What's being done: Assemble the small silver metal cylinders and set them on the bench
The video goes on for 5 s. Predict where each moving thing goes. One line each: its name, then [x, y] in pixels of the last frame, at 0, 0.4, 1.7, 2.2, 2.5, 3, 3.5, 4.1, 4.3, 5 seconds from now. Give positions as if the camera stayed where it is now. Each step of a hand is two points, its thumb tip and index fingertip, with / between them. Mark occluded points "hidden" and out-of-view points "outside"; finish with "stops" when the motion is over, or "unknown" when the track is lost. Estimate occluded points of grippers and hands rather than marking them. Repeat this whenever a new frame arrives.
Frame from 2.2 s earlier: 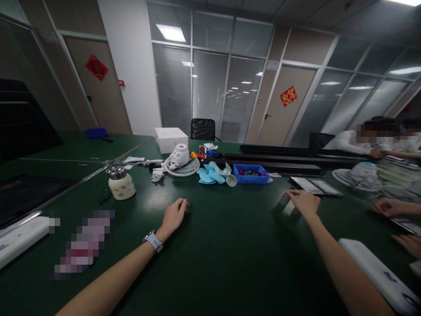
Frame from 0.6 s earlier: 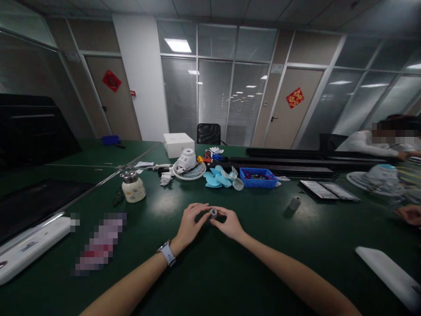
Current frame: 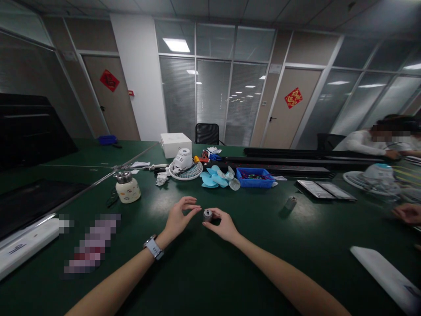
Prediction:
small silver metal cylinder: [207, 215] [208, 214] [221, 215] [283, 208] [303, 213] stops
small silver metal cylinder: [290, 204] [290, 204] [290, 204] [290, 204] [290, 204] [290, 204] [290, 204] [290, 204] [290, 204] [246, 209]
tiny metal fitting: [200, 208] [197, 219] [194, 219] [194, 219] [194, 219] [194, 219] [215, 217] [303, 207] [302, 207] hidden
left hand: [200, 210]/[197, 203] [196, 217]/[197, 209] [190, 208]/[193, 214] [190, 208]/[193, 214] [190, 208]/[193, 214] [185, 207]/[189, 208] stops
right hand: [204, 224]/[205, 212] [203, 225]/[207, 212] [216, 215]/[219, 210] [274, 209]/[281, 206] [292, 209]/[306, 211] [211, 229]/[212, 219] [218, 217]/[216, 215] [306, 206]/[307, 207] [304, 207]/[307, 209] [277, 198]/[284, 195]

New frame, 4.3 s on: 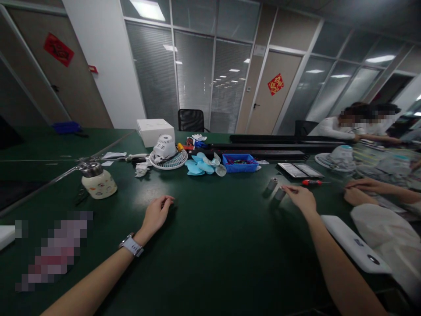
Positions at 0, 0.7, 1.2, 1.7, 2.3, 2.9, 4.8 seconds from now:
small silver metal cylinder: [272, 185] [231, 194] [195, 201] [201, 203] [194, 200] [218, 191] [275, 187]
left hand: [171, 199]/[174, 200] [171, 198]/[175, 200] [175, 201]/[180, 198] [197, 197]/[195, 188] [187, 206]/[186, 193] [178, 198]/[179, 193] [177, 201]/[180, 203]
right hand: [283, 186]/[286, 188] [261, 181]/[266, 177] [193, 210]/[190, 200] [192, 209]/[194, 204] [191, 209]/[191, 200] [216, 197]/[217, 189] [227, 227]/[219, 218]

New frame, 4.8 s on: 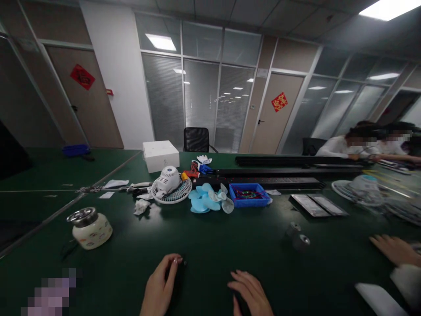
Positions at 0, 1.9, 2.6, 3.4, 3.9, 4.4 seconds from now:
tiny metal fitting: [185, 262] [185, 262] [185, 262] [295, 223] stops
right hand: [239, 302]/[228, 287] [299, 248]/[322, 247] [182, 269]/[183, 259] [297, 224]/[297, 223] stops

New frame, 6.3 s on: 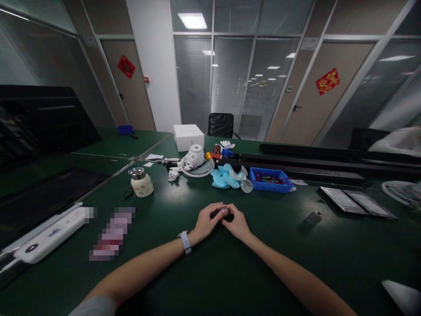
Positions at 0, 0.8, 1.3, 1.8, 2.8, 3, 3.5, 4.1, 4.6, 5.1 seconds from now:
small silver metal cylinder: [227, 213] [226, 212] hidden hidden [327, 241] stops
small silver metal cylinder: [314, 219] [314, 219] [314, 219] [314, 219] [314, 219] [314, 219] [314, 219] [314, 219] [314, 219] [285, 225]
tiny metal fitting: hidden [212, 212] [210, 211] [207, 211] [334, 227] [335, 234] [334, 238] hidden hidden hidden
left hand: [224, 212]/[227, 206] [212, 214]/[213, 212] [211, 214]/[213, 211] [200, 201]/[206, 201] [201, 198]/[201, 202] [201, 201]/[201, 203] [198, 209]/[198, 211] [200, 212]/[199, 214] [203, 212]/[201, 213] [205, 217]/[204, 218]

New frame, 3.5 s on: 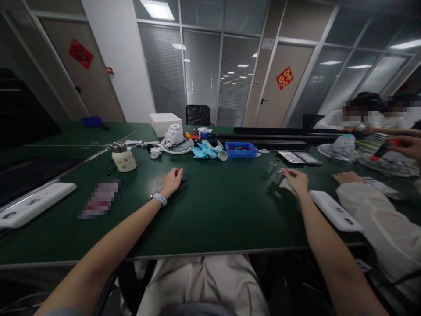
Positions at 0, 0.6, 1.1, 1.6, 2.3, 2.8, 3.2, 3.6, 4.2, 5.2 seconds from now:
small silver metal cylinder: [272, 169] [272, 169] [272, 169] [251, 173] [211, 181] [215, 182] [219, 184] [223, 181] [276, 182] [277, 187]
tiny metal fitting: hidden hidden hidden hidden hidden [196, 177] [195, 180] [193, 183] [191, 187] [243, 173]
left hand: [182, 169]/[182, 173] [184, 171]/[184, 175] [186, 171]/[185, 175] [189, 173]/[188, 176] [211, 176]/[212, 174] [196, 176]/[193, 170] [194, 188]/[191, 181] [194, 188]/[191, 178] [177, 178]/[182, 179] [179, 179]/[181, 187]
right hand: [283, 169]/[284, 171] [282, 170]/[283, 170] [270, 163]/[278, 161] unknown

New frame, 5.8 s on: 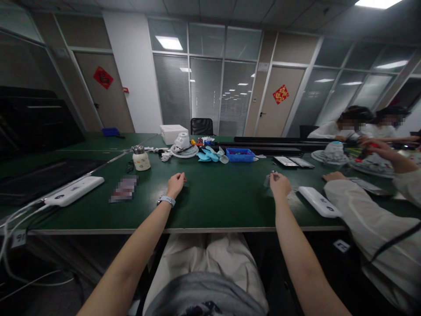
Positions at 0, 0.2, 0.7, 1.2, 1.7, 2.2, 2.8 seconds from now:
small silver metal cylinder: [274, 175] [274, 175] [274, 175] [286, 172] [204, 177] [207, 180] [208, 179]
left hand: [184, 173]/[185, 180] [184, 173]/[185, 180] [184, 174]/[185, 180] [185, 174]/[186, 181] [194, 173]/[195, 175] [204, 174]/[205, 173] [194, 182]/[192, 181]
right hand: [273, 174]/[273, 175] [271, 174]/[271, 175] [279, 175]/[282, 172] [278, 170]/[283, 172] [201, 183]/[205, 178] stops

